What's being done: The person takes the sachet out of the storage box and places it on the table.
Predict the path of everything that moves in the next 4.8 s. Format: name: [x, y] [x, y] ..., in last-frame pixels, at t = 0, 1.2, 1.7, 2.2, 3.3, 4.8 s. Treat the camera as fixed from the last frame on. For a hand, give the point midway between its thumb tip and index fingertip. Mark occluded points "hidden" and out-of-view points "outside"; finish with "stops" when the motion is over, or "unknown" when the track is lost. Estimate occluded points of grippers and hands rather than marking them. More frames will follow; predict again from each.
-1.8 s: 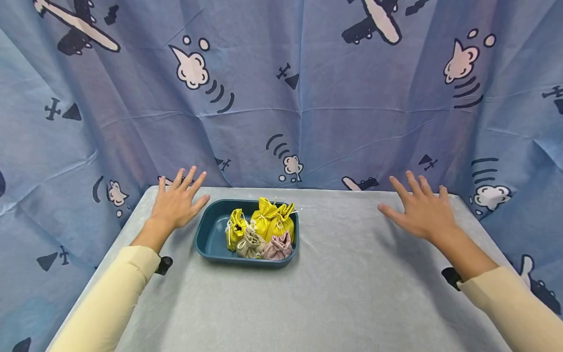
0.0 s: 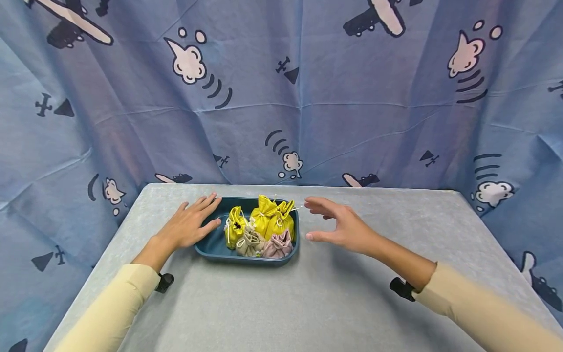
pink drawstring sachet: [278, 247] [278, 247] [278, 247] [277, 246] [277, 243] [343, 214]
right hand: [314, 217] [289, 237] [283, 237] [282, 237] [283, 224] [353, 195]

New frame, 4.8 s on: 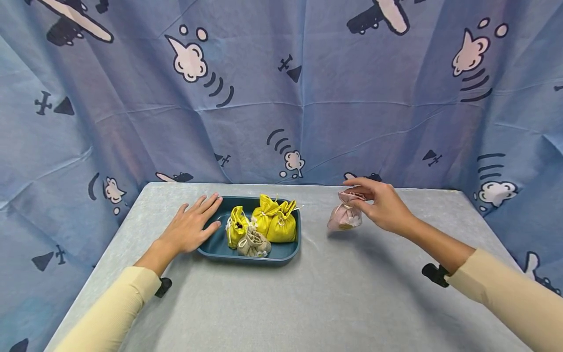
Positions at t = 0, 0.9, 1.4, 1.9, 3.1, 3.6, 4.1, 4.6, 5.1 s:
pink drawstring sachet: [346, 214] [367, 218] [366, 217] [360, 212] stops
right hand: [356, 195] [382, 200] [378, 199] [359, 192] [293, 214] [284, 215] stops

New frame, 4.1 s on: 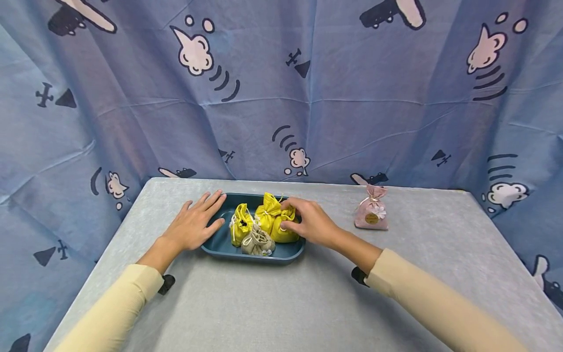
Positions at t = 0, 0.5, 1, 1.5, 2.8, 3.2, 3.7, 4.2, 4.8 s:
yellow drawstring sachet: [284, 226] [285, 227] [285, 226] [289, 218] [336, 196] [341, 203] [342, 212] stops
right hand: [290, 218] [291, 216] [292, 214] [297, 204] [345, 181] [352, 188] [355, 198] [356, 198] [344, 192]

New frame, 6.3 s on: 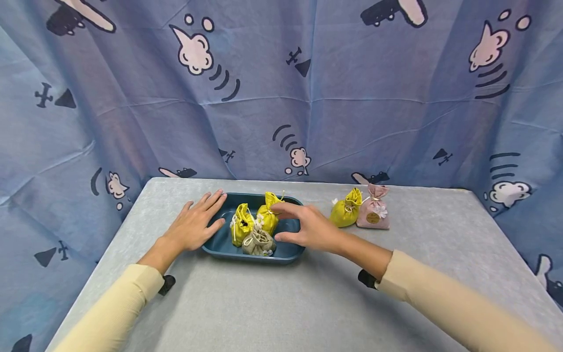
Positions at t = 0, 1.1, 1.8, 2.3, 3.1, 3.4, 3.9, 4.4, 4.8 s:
beige drawstring sachet: [258, 242] [258, 242] [258, 244] [263, 241] [279, 222] [299, 213] [322, 205] [325, 207] [322, 210]
right hand: [282, 223] [263, 239] [264, 236] [270, 229] [289, 208] [309, 197] [331, 189] [337, 191] [333, 195]

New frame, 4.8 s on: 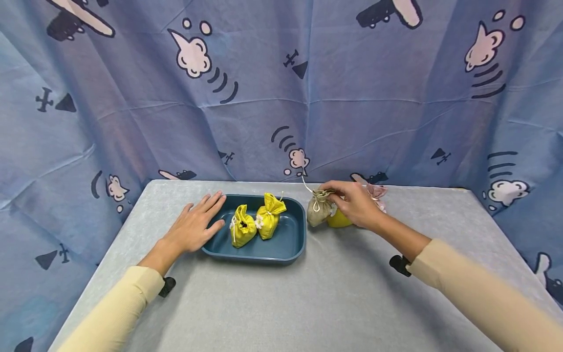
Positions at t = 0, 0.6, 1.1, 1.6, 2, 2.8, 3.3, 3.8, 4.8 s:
right hand: [331, 195] [328, 200] [323, 192] [302, 187] [290, 196] [277, 202] [273, 207] [271, 210] [277, 205]

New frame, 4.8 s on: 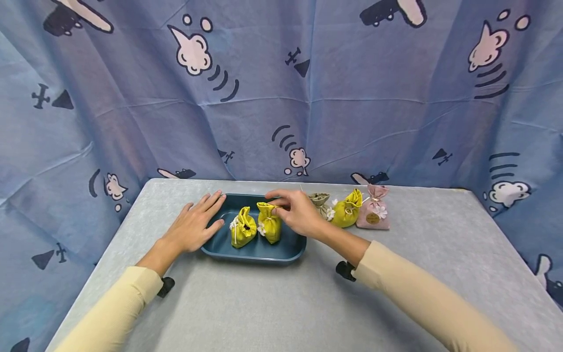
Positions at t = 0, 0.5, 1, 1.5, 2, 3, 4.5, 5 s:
yellow drawstring sachet: [269, 223] [276, 222] [299, 215] [323, 219] [344, 225] [366, 237] [370, 234] [370, 234]
right hand: [277, 205] [286, 202] [309, 195] [337, 196] [358, 204] [380, 217] [311, 208] [281, 216]

